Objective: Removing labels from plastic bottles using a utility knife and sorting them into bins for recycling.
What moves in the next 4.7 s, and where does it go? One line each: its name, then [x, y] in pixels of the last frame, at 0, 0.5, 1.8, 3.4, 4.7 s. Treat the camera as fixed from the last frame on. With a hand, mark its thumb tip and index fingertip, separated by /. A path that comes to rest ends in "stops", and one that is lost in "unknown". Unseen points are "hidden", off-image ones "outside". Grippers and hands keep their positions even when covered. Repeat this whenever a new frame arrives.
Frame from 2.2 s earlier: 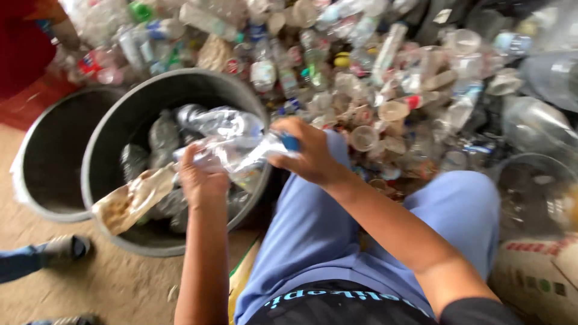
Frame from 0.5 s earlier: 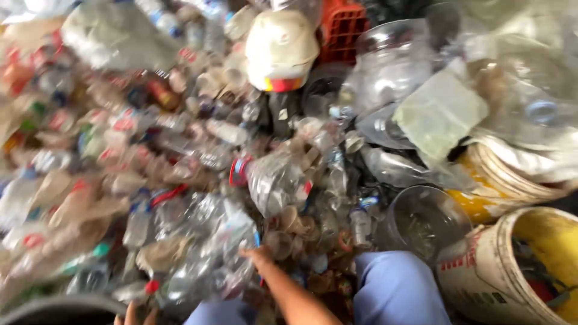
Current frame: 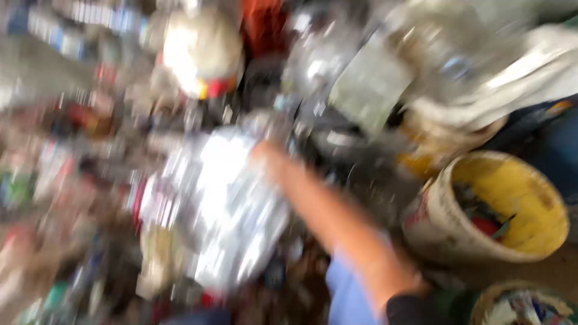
blue utility knife: hidden hidden [273, 241] [231, 158] [423, 184]
clear jug with red handle: [161, 199] [161, 199] [194, 242] outside hidden
tall ribbed clear bottle: [147, 183] [147, 183] [147, 183] [147, 183] [333, 165]
dark blue bottle cap: hidden [109, 175] hidden hidden [255, 135]

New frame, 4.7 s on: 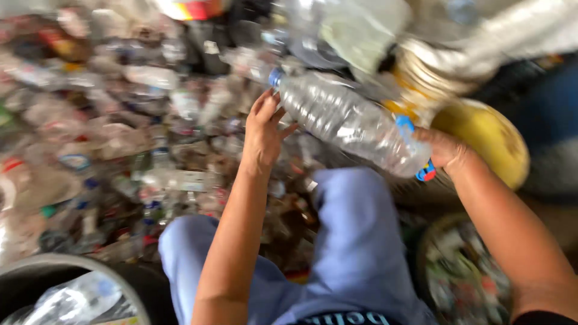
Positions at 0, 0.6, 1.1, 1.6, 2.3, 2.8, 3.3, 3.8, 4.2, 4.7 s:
blue utility knife: [414, 146] [516, 120] [554, 131] [539, 149] [185, 226] outside outside outside [213, 170] [227, 152]
tall ribbed clear bottle: [348, 122] [491, 134] [503, 164] [474, 151] [112, 305] outside outside outside outside outside
dark blue bottle cap: [275, 78] [481, 116] [528, 137] hidden hidden hidden hidden hidden hidden hidden
clear Le Minerale bottle: [176, 179] [176, 179] [176, 179] [176, 179] [176, 179] [176, 179] [176, 179] [176, 179] [198, 166] [198, 150]
Le Minerale label: [190, 180] [190, 180] [190, 180] [190, 180] [190, 180] [190, 180] [190, 180] [190, 180] [202, 169] [209, 161]
left hand: [269, 96]/[270, 89] [448, 161]/[443, 107] [475, 177]/[492, 131] [428, 111]/[417, 102] outside outside outside outside outside [162, 191]/[157, 192]
right hand: [405, 144]/[393, 139] [495, 127]/[492, 120] [532, 141]/[529, 129] [530, 136]/[524, 128] [165, 259]/[151, 210] outside outside outside [208, 185]/[217, 161] [219, 167]/[229, 161]

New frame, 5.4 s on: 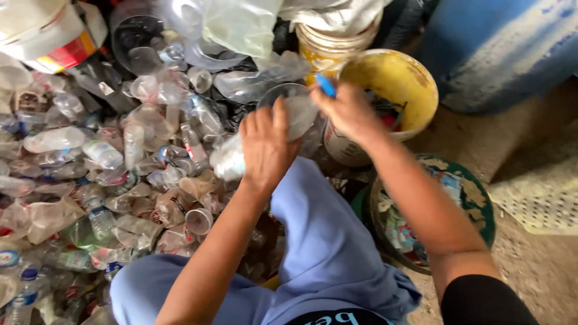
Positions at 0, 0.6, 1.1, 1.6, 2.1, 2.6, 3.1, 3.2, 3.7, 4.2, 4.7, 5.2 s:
blue utility knife: [326, 87] [439, 49] [383, 141] [414, 170] [436, 178] [420, 207] [316, 208] [251, 233] outside outside outside [36, 144]
clear Le Minerale bottle: [262, 140] [361, 137] [361, 112] [376, 128] [390, 148] [407, 131] [245, 205] [169, 257] outside outside outside hidden
light blue bottle cap: [205, 131] [413, 45] hidden hidden hidden hidden hidden hidden hidden hidden hidden hidden
Le Minerale label: [235, 158] [349, 165] [369, 151] [385, 165] [393, 183] [389, 225] hidden hidden hidden hidden hidden hidden
small cloudy water bottle: [54, 140] [54, 140] [54, 140] [54, 140] [54, 140] [54, 140] [54, 140] [54, 140] [54, 140] [54, 140] [54, 140] [19, 148]
white and red bottle label: [49, 141] [49, 141] [49, 141] [49, 141] [49, 141] [49, 141] [49, 141] [49, 141] [49, 141] [49, 141] [49, 141] [23, 146]
left hand: [297, 142]/[279, 100] [362, 115]/[375, 110] [376, 91]/[352, 82] [380, 97]/[365, 97] [401, 113]/[380, 111] [402, 101]/[391, 90] [189, 187]/[195, 184] [110, 262]/[120, 250] outside outside outside [59, 200]/[40, 200]
right hand: [312, 96]/[312, 97] [414, 59]/[411, 41] [383, 148]/[396, 119] [395, 183]/[413, 160] [417, 173]/[420, 179] [411, 214]/[423, 211] [289, 237]/[294, 180] [229, 265]/[222, 221] outside outside outside [33, 167]/[39, 139]

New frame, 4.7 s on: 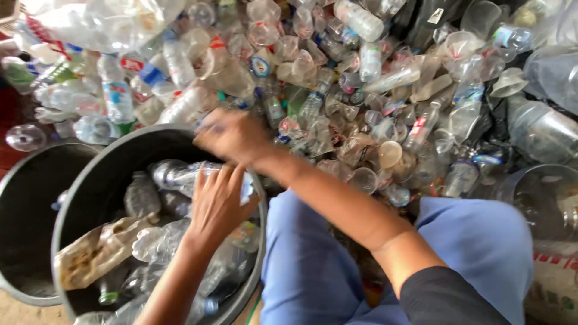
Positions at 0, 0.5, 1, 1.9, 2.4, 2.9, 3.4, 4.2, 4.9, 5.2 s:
blue utility knife: [210, 132] [369, 11] [389, 45] outside outside outside outside outside outside outside
small cloudy water bottle: [359, 20] [342, 12] [346, 50] [438, 150] [511, 206] [555, 205] [557, 204] outside outside outside
white and red bottle label: [355, 16] outside [349, 17] [556, 159] outside outside outside outside outside hidden
left hand: [261, 199]/[242, 168] [377, 67]/[364, 55] [359, 49]/[343, 40] [514, 179]/[534, 131] outside outside outside outside outside outside
right hand: [200, 137]/[209, 131] [350, 25]/[374, 9] [370, 53]/[381, 52] outside outside outside outside outside outside outside

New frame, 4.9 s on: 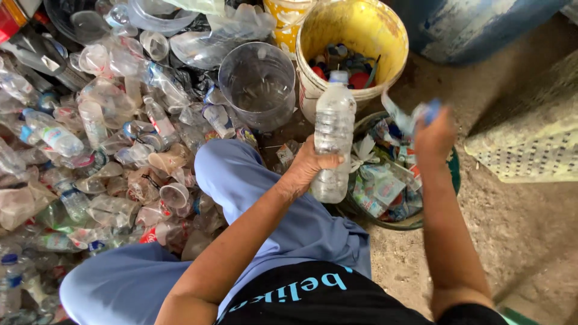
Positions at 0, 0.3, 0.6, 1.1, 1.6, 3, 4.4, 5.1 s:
blue utility knife: [431, 114] [392, 144] [222, 214] outside outside [156, 136] [337, 46] [250, 81]
small cloudy water bottle: [333, 137] [287, 126] [139, 215] outside outside hidden hidden hidden
clear bottle with blue label: hidden hidden hidden outside outside [54, 201] [269, 108] [250, 108]
left hand: [350, 161]/[340, 139] [294, 142]/[295, 124] [130, 226]/[135, 205] outside outside [79, 209]/[67, 219] [264, 147]/[269, 121] [241, 100]/[258, 111]
right hand: [424, 120]/[440, 111] [378, 167]/[396, 150] [201, 248]/[200, 187] outside outside [151, 154]/[148, 151] [327, 57]/[327, 45] [242, 97]/[261, 88]

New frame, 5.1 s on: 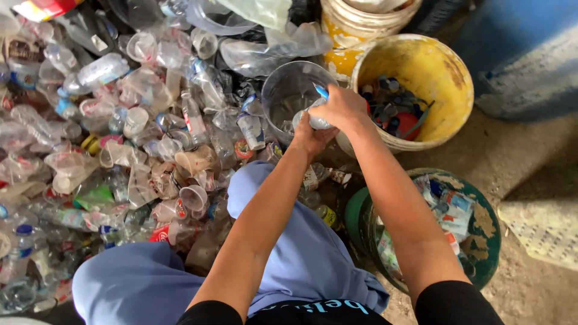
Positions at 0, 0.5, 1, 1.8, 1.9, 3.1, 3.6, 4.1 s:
blue utility knife: [322, 92] [330, 100] [411, 185] [284, 165] [303, 177] [368, 203] [312, 138] [315, 145]
clear bottle with blue label: [312, 119] [312, 112] [368, 147] [231, 161] [232, 155] [307, 173] [308, 156] [283, 146]
left hand: [302, 108]/[314, 121] [309, 105]/[323, 120] [344, 117]/[329, 120] [228, 143]/[199, 122] [222, 136]/[193, 117] [289, 139]/[283, 127] [272, 134]/[266, 132] [271, 129]/[258, 127]
right hand: [311, 108]/[331, 101] [313, 119]/[335, 98] [415, 160]/[416, 159] [283, 174]/[295, 140] [299, 184]/[312, 152] [363, 182]/[356, 179] [300, 167]/[315, 117] [313, 166]/[314, 147]

